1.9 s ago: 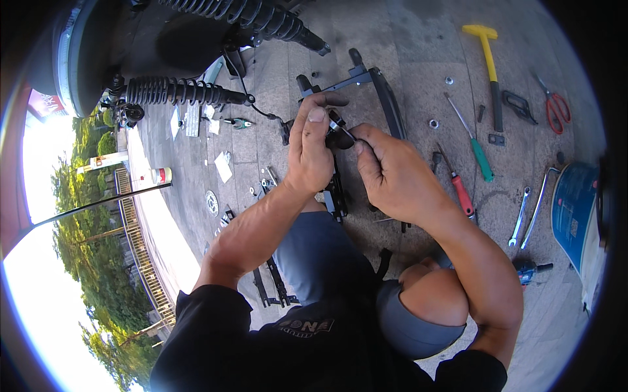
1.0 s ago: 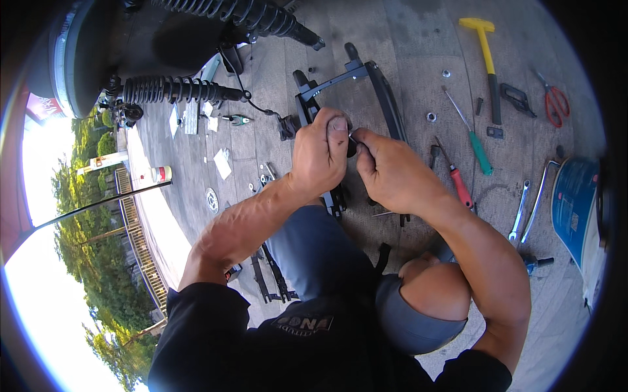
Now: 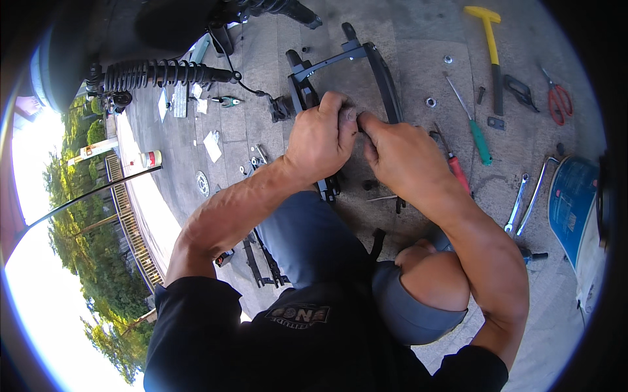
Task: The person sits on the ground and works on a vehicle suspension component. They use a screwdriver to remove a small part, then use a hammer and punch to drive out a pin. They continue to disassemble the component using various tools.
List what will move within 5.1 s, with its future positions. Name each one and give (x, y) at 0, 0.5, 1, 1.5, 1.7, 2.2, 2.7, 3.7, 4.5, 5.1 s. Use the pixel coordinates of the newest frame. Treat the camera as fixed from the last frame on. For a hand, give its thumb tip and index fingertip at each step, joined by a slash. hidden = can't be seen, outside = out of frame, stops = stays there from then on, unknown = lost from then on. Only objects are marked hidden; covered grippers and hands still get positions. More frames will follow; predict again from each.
black bushing with silver ring: (353, 118) (355, 117) (298, 107) (289, 103) (289, 102) (285, 99) (312, 93) (347, 101) (368, 101) (383, 118)
clear-handled screwdriver: hidden hidden (382, 134) (394, 129) (398, 128) (407, 101) (450, 102) (436, 121) (436, 97) (443, 117)
left hand: (352, 113)/(345, 105) (352, 115)/(345, 105) (267, 75)/(311, 91) (276, 68)/(304, 92) (275, 67)/(303, 92) (279, 66)/(298, 89) (299, 60)/(326, 82) (327, 65)/(362, 91) (343, 74)/(383, 73) (367, 104)/(378, 97)
right hand: (372, 141)/(364, 125) (368, 143)/(369, 130) (374, 135)/(368, 121) (386, 131)/(384, 109) (390, 130)/(388, 109) (412, 113)/(397, 83) (469, 117)/(415, 72) (398, 115)/(391, 101) (403, 111)/(396, 83) (381, 136)/(386, 96)

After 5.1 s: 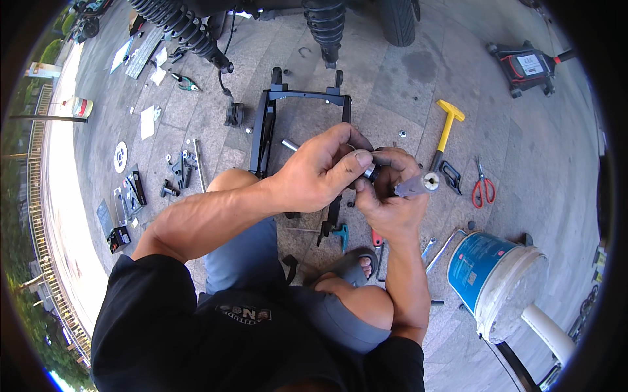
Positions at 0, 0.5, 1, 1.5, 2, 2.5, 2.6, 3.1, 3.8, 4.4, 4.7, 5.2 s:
black bushing with silver ring: (367, 171) (382, 176) (376, 170) (362, 141) (355, 134) (349, 129) (349, 128) (320, 106) (256, 186) (253, 222) (244, 220) (244, 217)
clear-handled screwdriver: (410, 186) (427, 194) (428, 192) (432, 200) (401, 188) (397, 171) (389, 171) (407, 170) (397, 155) (286, 207) (286, 208) (267, 190)
short black bushing: (292, 215) (292, 215) (292, 215) (292, 215) (292, 215) (292, 215) (292, 215) (292, 215) (292, 215) (292, 215) (281, 211) (257, 203)
left hand: (368, 159)/(368, 154) (374, 189)/(375, 160) (365, 186)/(372, 152) (358, 164)/(358, 130) (352, 147)/(365, 117) (339, 126)/(359, 111) (337, 126)/(359, 112) (306, 108)/(326, 86) (255, 186)/(260, 176) (255, 228)/(255, 219) (245, 230)/(243, 213) (238, 225)/(248, 208)
right hand: (357, 183)/(376, 157) (366, 191)/(390, 164) (406, 189)/(400, 162) (416, 181)/(418, 170) (407, 192)/(405, 166) (387, 196)/(401, 163) (384, 198)/(397, 166) (401, 194)/(407, 173) (390, 161)/(394, 155) (287, 222)/(287, 210) (295, 221)/(294, 207) (255, 211)/(258, 194)

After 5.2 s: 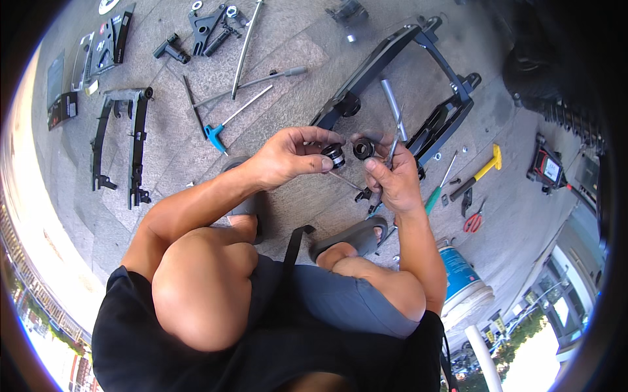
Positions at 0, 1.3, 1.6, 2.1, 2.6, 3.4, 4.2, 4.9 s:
black bushing with silver ring: (334, 156) (318, 140) (318, 140) (309, 140) (311, 145) (309, 146) (297, 136) (273, 137)
clear-handled screwdriver: (394, 145) (370, 139) (367, 140) (357, 145) (348, 161) (349, 165) (314, 174) (327, 154)
short black bushing: (363, 148) (341, 143) (340, 142) (338, 142) (336, 145) (334, 149) (304, 176) (297, 176)
left hand: (327, 165)/(339, 143) (315, 151)/(322, 126) (314, 157)/(321, 128) (309, 152)/(316, 125) (312, 156)/(318, 127) (308, 158)/(316, 130) (298, 149)/(301, 124) (276, 150)/(280, 128)
right hand: (366, 161)/(365, 135) (346, 154)/(345, 125) (345, 154)/(342, 126) (351, 148)/(336, 126) (349, 147)/(330, 128) (348, 151)/(329, 137) (306, 178)/(305, 166) (347, 168)/(330, 142)

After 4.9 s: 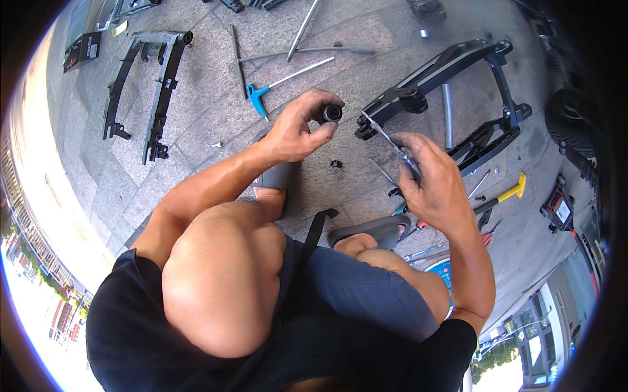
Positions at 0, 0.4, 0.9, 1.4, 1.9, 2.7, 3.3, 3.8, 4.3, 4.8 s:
black bushing with silver ring: (331, 113) (335, 122) (344, 139) (328, 133) (326, 127) (340, 158) (397, 141) (432, 152) (436, 169) (443, 178)
clear-handled screwdriver: (395, 148) (369, 137) (363, 150) (364, 149) (360, 143) (404, 151) (423, 155) (454, 155) (461, 176) (470, 183)
yellow hammer: (505, 195) (505, 195) (505, 195) (505, 195) (505, 195) (505, 195) (505, 195) (510, 207) (505, 245) (519, 256)
left hand: (332, 128)/(340, 105) (331, 136)/(345, 114) (340, 149)/(352, 134) (335, 149)/(342, 133) (333, 141)/(338, 125) (338, 160)/(350, 154) (398, 147)/(397, 141) (434, 157)/(434, 151) (440, 172)/(437, 166) (448, 181)/(446, 173)
right hand: (411, 168)/(402, 137) (404, 171)/(391, 144) (392, 179)/(382, 154) (399, 189)/(393, 170) (386, 190)/(385, 174) (392, 207)/(392, 190) (498, 205)/(499, 207) (508, 208)/(500, 206) (497, 271)/(500, 249) (501, 276)/(510, 251)

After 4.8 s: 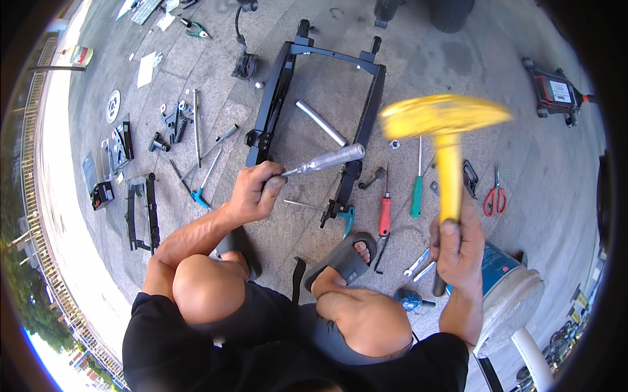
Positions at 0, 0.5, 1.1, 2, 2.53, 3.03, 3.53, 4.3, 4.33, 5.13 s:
black bushing with silver ring: (275, 178) (278, 174) (297, 179) (306, 201) (294, 195) (292, 196) (289, 193) (286, 183) (288, 184) (306, 199)
clear-handled screwdriver: (322, 161) (318, 156) (333, 154) (357, 176) (376, 189) (371, 190) (371, 191) (329, 186) (325, 182) (339, 193)
yellow hammer: (448, 176) (424, 183) (463, 175) (443, 182) stops
left hand: (281, 177)/(280, 173) (281, 177)/(280, 175) (301, 177)/(302, 185) (306, 204)/(320, 191) (304, 207)/(308, 187) (306, 212)/(303, 179) (303, 207)/(296, 184) (272, 170)/(295, 160) (276, 173)/(296, 161) (296, 217)/(299, 188)
right hand: (443, 224)/(445, 183) (436, 224)/(440, 188) (457, 187)/(467, 178) (381, 155)/(375, 143) (426, 178)/(420, 154) (421, 182)/(417, 154) (420, 183)/(413, 161) (316, 199)/(318, 179) (311, 199)/(314, 180) (308, 214)/(315, 192)

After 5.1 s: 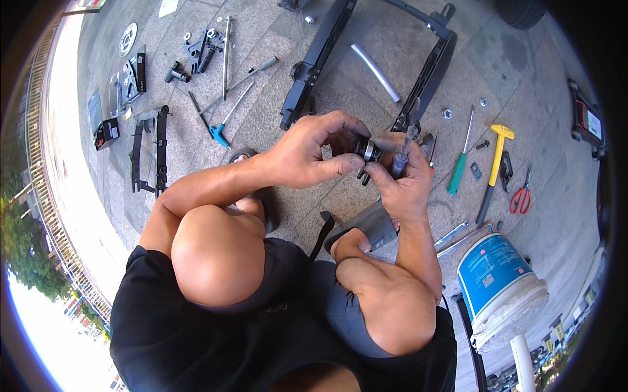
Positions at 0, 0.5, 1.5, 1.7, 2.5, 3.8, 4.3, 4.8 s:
black bushing with silver ring: (366, 149) (368, 151) (363, 161) (366, 158) (309, 100) (301, 116) (300, 126) (294, 113)
clear-handled screwdriver: (404, 150) (413, 156) (415, 161) (416, 160) (356, 145) (332, 151) (328, 155) (325, 146)
left hand: (355, 168)/(360, 135) (357, 169)/(364, 133) (353, 182)/(363, 143) (354, 178)/(362, 141) (298, 80)/(319, 91) (292, 84)/(306, 105) (297, 97)/(307, 114) (281, 85)/(314, 95)
right hand: (364, 167)/(377, 143) (368, 170)/(385, 148) (367, 177)/(384, 162) (366, 174)/(384, 155) (372, 174)/(362, 139) (341, 176)/(328, 139) (338, 175)/(328, 142) (341, 167)/(330, 138)

